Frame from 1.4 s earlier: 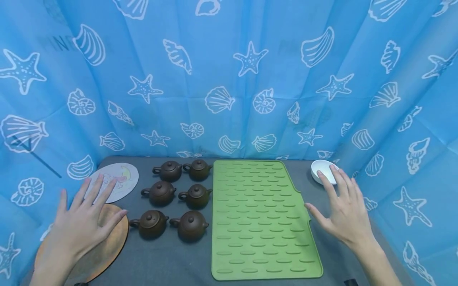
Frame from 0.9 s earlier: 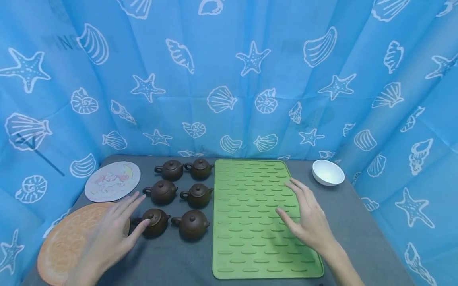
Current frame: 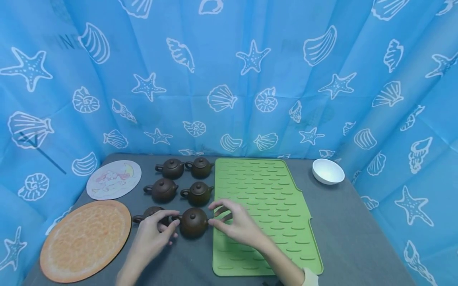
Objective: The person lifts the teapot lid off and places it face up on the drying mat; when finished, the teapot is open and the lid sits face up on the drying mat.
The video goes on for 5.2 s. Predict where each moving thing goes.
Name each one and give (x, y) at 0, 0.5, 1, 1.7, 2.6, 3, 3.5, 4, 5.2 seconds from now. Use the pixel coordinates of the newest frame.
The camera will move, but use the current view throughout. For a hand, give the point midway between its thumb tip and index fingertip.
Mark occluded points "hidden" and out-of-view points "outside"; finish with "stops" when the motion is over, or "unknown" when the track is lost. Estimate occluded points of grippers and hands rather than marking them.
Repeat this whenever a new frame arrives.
brown clay teapot lid: (193, 218) (192, 217) (192, 218) (215, 210) (227, 221) stops
left hand: (183, 217) (184, 216) (185, 216) (185, 216) (185, 216) (185, 216) (184, 215) (186, 201) (189, 187)
right hand: (212, 216) (195, 216) (194, 216) (221, 205) (230, 222) (231, 225) (230, 224) (227, 204) (201, 186)

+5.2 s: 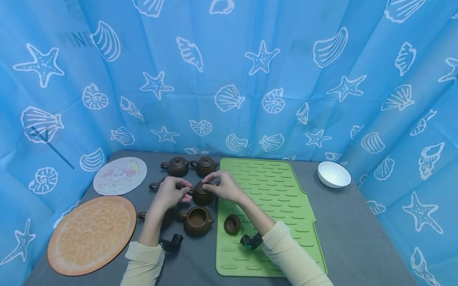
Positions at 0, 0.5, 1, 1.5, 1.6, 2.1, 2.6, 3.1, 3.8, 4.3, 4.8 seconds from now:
brown clay teapot lid: (203, 188) (205, 187) (223, 191) (236, 203) (239, 205) (253, 219) (254, 226) stops
left hand: (194, 186) (194, 186) (194, 187) (194, 187) (194, 187) (194, 187) (194, 187) (195, 187) (193, 174) (192, 164) (196, 156)
right hand: (206, 185) (210, 185) (228, 186) (241, 199) (243, 203) (256, 219) (256, 225) (254, 226) (252, 203) (229, 178) (215, 162)

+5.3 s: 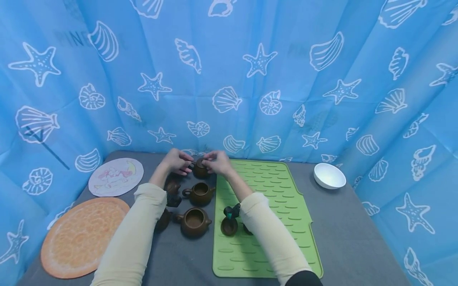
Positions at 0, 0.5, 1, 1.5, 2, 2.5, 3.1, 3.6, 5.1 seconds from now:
brown clay teapot lid: (203, 162) (203, 162) (212, 159) (239, 177) (259, 204) (272, 223) (272, 228) stops
left hand: (196, 161) (196, 161) (196, 161) (196, 161) (196, 161) (196, 162) (197, 161) (197, 160) (145, 206)
right hand: (207, 161) (207, 159) (219, 158) (244, 172) (261, 202) (276, 223) (276, 228) (271, 227) (182, 209)

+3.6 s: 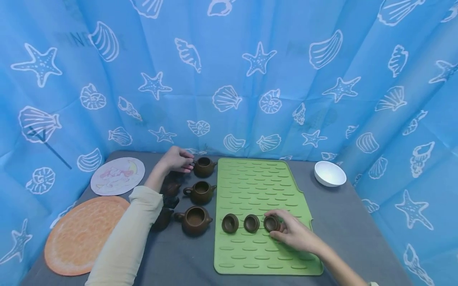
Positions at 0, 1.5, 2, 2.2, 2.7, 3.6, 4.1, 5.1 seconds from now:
brown clay teapot lid: hidden (156, 211) (156, 211) (156, 211) (156, 211) (172, 208) (207, 195) (230, 198)
left hand: (198, 159) (146, 204) (141, 212) stops
right hand: (272, 225) (183, 208) (156, 207) (155, 207) (156, 211) (177, 206) (210, 191) (232, 198)

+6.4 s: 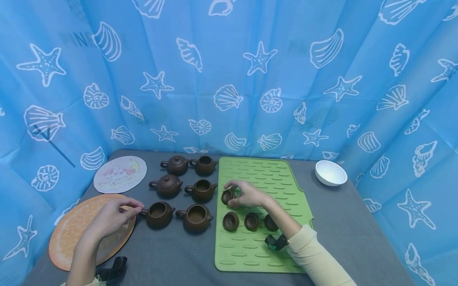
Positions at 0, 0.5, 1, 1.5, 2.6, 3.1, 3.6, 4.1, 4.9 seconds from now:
brown clay teapot lid: (167, 181) (167, 181) (167, 181) (167, 181) (166, 181) (174, 177) (201, 176) (231, 180) (247, 192)
left hand: (146, 209) (149, 201) (152, 189) (154, 177) (158, 181) stops
right hand: (231, 197) (232, 191) (218, 180) (185, 174) (170, 178) (180, 175) (207, 173) (237, 175) (252, 192)

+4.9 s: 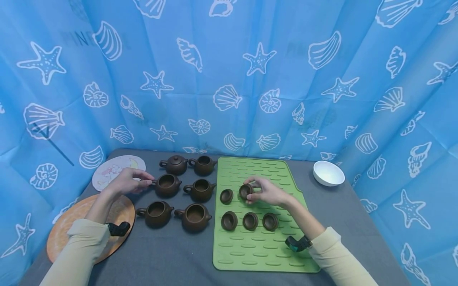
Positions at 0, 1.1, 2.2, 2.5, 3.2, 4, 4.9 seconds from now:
brown clay teapot lid: (175, 160) (175, 160) (175, 160) (175, 160) (175, 160) (174, 160) (185, 149)
left hand: (157, 181) (157, 181) (160, 173) (162, 169) (164, 162) stops
right hand: (250, 191) (249, 197) (228, 169) (213, 163) (184, 158) (180, 159) (190, 148)

